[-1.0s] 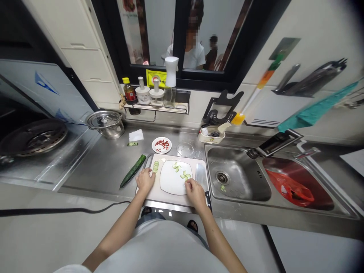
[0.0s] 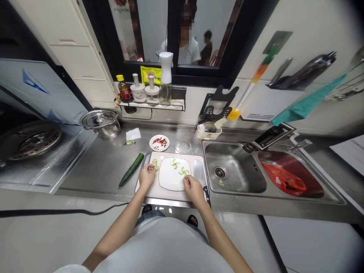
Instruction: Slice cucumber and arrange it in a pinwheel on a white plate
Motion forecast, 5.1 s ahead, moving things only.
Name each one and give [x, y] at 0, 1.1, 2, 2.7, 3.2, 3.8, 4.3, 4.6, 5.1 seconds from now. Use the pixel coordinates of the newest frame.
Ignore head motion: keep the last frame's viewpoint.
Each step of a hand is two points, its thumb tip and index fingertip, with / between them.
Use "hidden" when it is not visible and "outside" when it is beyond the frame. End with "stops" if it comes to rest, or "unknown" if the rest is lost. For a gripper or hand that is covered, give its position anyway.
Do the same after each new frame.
thin cucumber slice: [156, 168] [170, 169] [173, 170] [174, 170] [174, 174] [174, 180] stops
left hand: [155, 168]/[154, 167] [170, 171]/[168, 168] [172, 169]/[171, 164] [176, 171]/[172, 164] [176, 175]/[173, 169] [172, 179]/[174, 175] [170, 180]/[174, 176] stops
right hand: [186, 179]/[184, 181] [172, 169]/[171, 169] [176, 170]/[173, 171] [177, 172]/[176, 174] [177, 176]/[175, 179] [178, 181]/[175, 184] stops

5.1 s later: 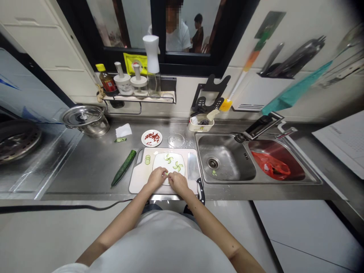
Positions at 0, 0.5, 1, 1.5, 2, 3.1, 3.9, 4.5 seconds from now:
thin cucumber slice: [147, 162] [147, 162] [147, 162] [147, 162] [147, 162] [147, 161] [159, 163] [165, 165]
left hand: [166, 175]/[168, 173] [166, 175]/[167, 173] [165, 175]/[167, 172] [165, 174]/[168, 172] [165, 173]/[168, 171] [148, 162]/[145, 162] [158, 161]/[156, 160] [162, 161]/[162, 163]
right hand: [170, 177]/[169, 178] [170, 178]/[169, 179] [170, 179]/[169, 179] [170, 179]/[168, 179] [170, 178]/[168, 177] [173, 174]/[171, 175] [171, 164]/[168, 163] [168, 161]/[167, 164]

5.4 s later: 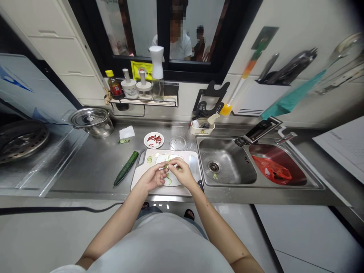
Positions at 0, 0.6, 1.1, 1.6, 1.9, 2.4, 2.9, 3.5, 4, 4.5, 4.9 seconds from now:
thin cucumber slice: [167, 166] [167, 166] [166, 166] [167, 167] [168, 167] [168, 175] [168, 178] stops
left hand: [165, 164]/[168, 163] [167, 167]/[165, 158] [168, 167]/[166, 158] [167, 168]/[166, 161] [166, 168]/[165, 164] [165, 176]/[165, 175] [164, 178]/[166, 179] [165, 183]/[169, 180] stops
right hand: [169, 165]/[167, 166] [169, 166]/[169, 168] [170, 167]/[169, 169] [170, 168]/[169, 170] [170, 168]/[170, 170] [172, 173]/[171, 174] stops

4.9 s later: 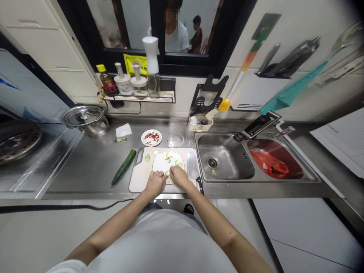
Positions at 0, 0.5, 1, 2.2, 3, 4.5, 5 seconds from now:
thin cucumber slice: [147, 159] [147, 159] [147, 159] [147, 159] [147, 158] [163, 159] [163, 158]
left hand: [164, 180]/[167, 179] [165, 179]/[168, 179] [164, 180]/[168, 179] [146, 161]/[145, 157] [147, 160]/[145, 158] [159, 153]/[157, 156] [161, 156]/[162, 159]
right hand: [172, 172]/[171, 173] [173, 173]/[171, 175] [172, 175]/[171, 175] [179, 173]/[176, 171] [180, 173]/[177, 172] [166, 156]/[165, 159] [166, 158]/[163, 159]

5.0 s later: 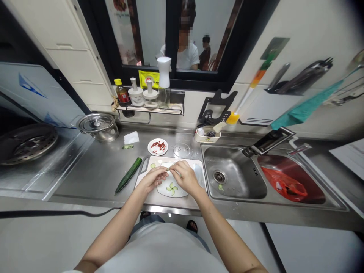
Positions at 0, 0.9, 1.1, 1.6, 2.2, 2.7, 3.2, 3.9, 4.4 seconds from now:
thin cucumber slice: [168, 170] [167, 170] [166, 171] [165, 172] stops
left hand: [167, 167]/[167, 170] [167, 169]/[163, 164] [167, 169]/[163, 163] [165, 169]/[163, 163] [162, 173]/[163, 168] [161, 173]/[164, 170] stops
right hand: [172, 170]/[168, 171] [169, 170]/[168, 174] [168, 170]/[168, 174] [167, 172]/[165, 174] [167, 175]/[166, 178] stops

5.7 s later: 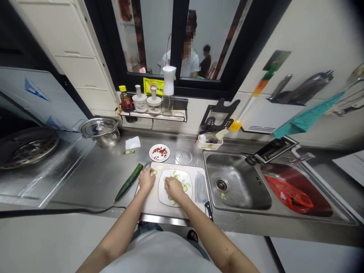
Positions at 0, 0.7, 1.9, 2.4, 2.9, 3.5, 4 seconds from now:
thin cucumber slice: [155, 172] [161, 174] [167, 177] [165, 178] [167, 180] [165, 183] [165, 183]
left hand: [153, 175]/[153, 171] [160, 175]/[158, 169] [167, 175]/[164, 168] [165, 176]/[164, 169] [164, 179]/[162, 176] [162, 182]/[162, 182] [161, 181]/[162, 181]
right hand: [167, 183]/[166, 184] [167, 173]/[165, 168] [170, 176]/[169, 178] stops

